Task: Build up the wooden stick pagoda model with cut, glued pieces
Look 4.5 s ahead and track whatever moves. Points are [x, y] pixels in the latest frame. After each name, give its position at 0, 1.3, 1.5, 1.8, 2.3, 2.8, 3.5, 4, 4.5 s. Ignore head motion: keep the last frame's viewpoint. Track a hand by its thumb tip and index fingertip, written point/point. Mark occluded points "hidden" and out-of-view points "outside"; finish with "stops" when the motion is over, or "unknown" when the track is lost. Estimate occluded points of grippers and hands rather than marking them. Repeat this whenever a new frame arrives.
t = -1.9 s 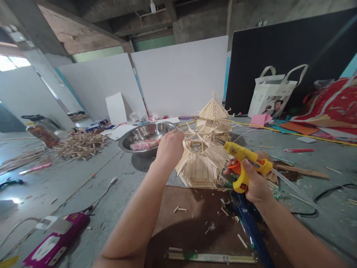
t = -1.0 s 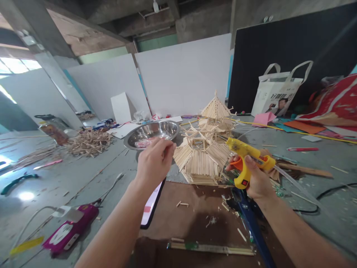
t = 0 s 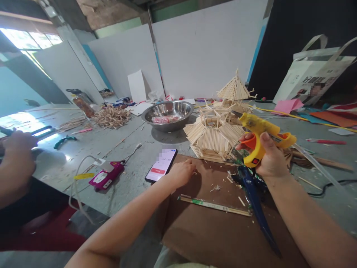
yellow hot glue gun: [263, 132] [272, 127] [272, 126] [267, 128] [257, 135] [255, 134] [256, 133] [256, 132] [290, 119]
short cut wooden stick: [186, 197] [209, 162] [213, 156] [217, 124] [213, 125] [214, 125] [213, 125] [214, 125] [222, 130]
left hand: [194, 172]/[193, 173] [190, 193]/[193, 194] [208, 159]/[211, 162] [218, 127]/[216, 137] [211, 130]/[214, 131] [212, 131]/[214, 131] [211, 130]/[214, 131] [211, 131]/[214, 132] [219, 135]/[220, 136]
right hand: [263, 134]/[250, 138] [273, 130]/[258, 133] [270, 130]/[258, 133] [261, 132]/[252, 135] [247, 139]/[249, 150] [245, 138]/[247, 149] [244, 138]/[249, 149] [245, 136]/[250, 150] [284, 116]/[273, 127]

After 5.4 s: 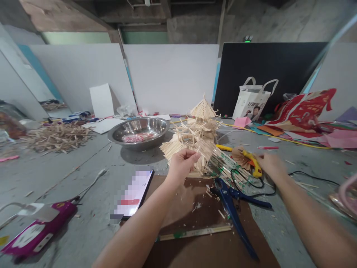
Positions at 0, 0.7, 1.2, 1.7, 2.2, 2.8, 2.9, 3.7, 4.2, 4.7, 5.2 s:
short cut wooden stick: [199, 149] [194, 153] [205, 132] [200, 127] [197, 127] [191, 132] stops
left hand: [201, 154]/[197, 158] [198, 157]/[197, 160] [177, 148]/[178, 144] [183, 139]/[183, 143] [181, 141]/[180, 148] stops
right hand: [250, 154]/[257, 158] [194, 156]/[199, 156] [206, 133]/[206, 133] [203, 129]/[201, 131] [202, 128]/[201, 131] [196, 131]/[196, 136] stops

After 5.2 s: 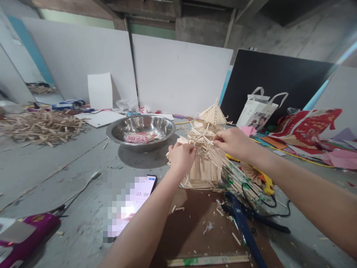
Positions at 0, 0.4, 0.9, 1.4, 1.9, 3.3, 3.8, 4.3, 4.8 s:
right hand: [217, 141]/[214, 145] [216, 141]/[214, 145] [216, 141]/[214, 145] [216, 141]/[214, 145] [216, 141]/[214, 145] [216, 134]/[219, 141] [225, 138]/[226, 140] unknown

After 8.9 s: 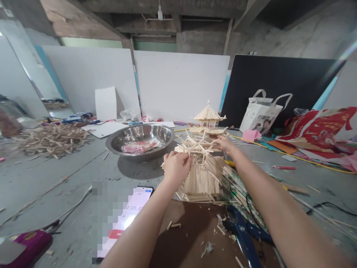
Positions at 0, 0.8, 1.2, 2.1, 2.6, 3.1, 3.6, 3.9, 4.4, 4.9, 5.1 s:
wide open-topped stick pagoda tier: [197, 172] [199, 170] [199, 169] [200, 170] [201, 161] [199, 218] [203, 236] [206, 234] [198, 231] stops
stick pagoda with pointed roof: [208, 126] [216, 132] stops
blue-handled cutters: [239, 226] [239, 226] [239, 226] [239, 226] [239, 226] [239, 226] [239, 226] [248, 239] [263, 241] outside outside
left hand: [192, 157]/[188, 167] [192, 157]/[189, 166] [193, 156]/[190, 167] [193, 156]/[190, 165] [196, 141]/[191, 150] [190, 185]/[181, 199] [187, 209]/[182, 222] [187, 208]/[183, 216] [158, 228]/[160, 221] outside outside

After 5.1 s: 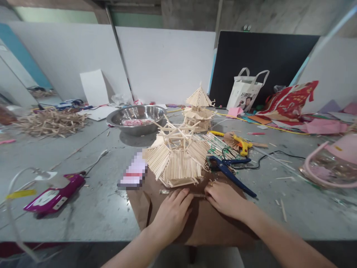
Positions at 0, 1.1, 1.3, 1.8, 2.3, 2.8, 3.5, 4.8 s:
wide open-topped stick pagoda tier: [178, 156] [178, 156] [178, 156] [178, 156] [185, 145] [186, 139] stops
pair of wooden chopsticks: [195, 195] [208, 193] [206, 194] [238, 195] [221, 189] [220, 187] [208, 185] [192, 174]
clear plastic chopstick wrapper: [194, 195] [206, 197] [201, 199] [177, 209] [183, 175] [165, 190] [154, 153] hidden
left hand: [188, 208]/[194, 197] [203, 206]/[205, 210] [199, 202]/[200, 214] [161, 211]/[162, 213] [176, 175]/[174, 174] [149, 194]/[146, 200] [154, 145]/[150, 141] [177, 175]/[175, 177]
right hand: [209, 195]/[207, 198] [204, 198]/[194, 204] [219, 185]/[208, 181] [237, 161]/[234, 166] [201, 166]/[198, 167] [201, 161]/[199, 169] [211, 155]/[208, 164] [207, 160]/[206, 166]

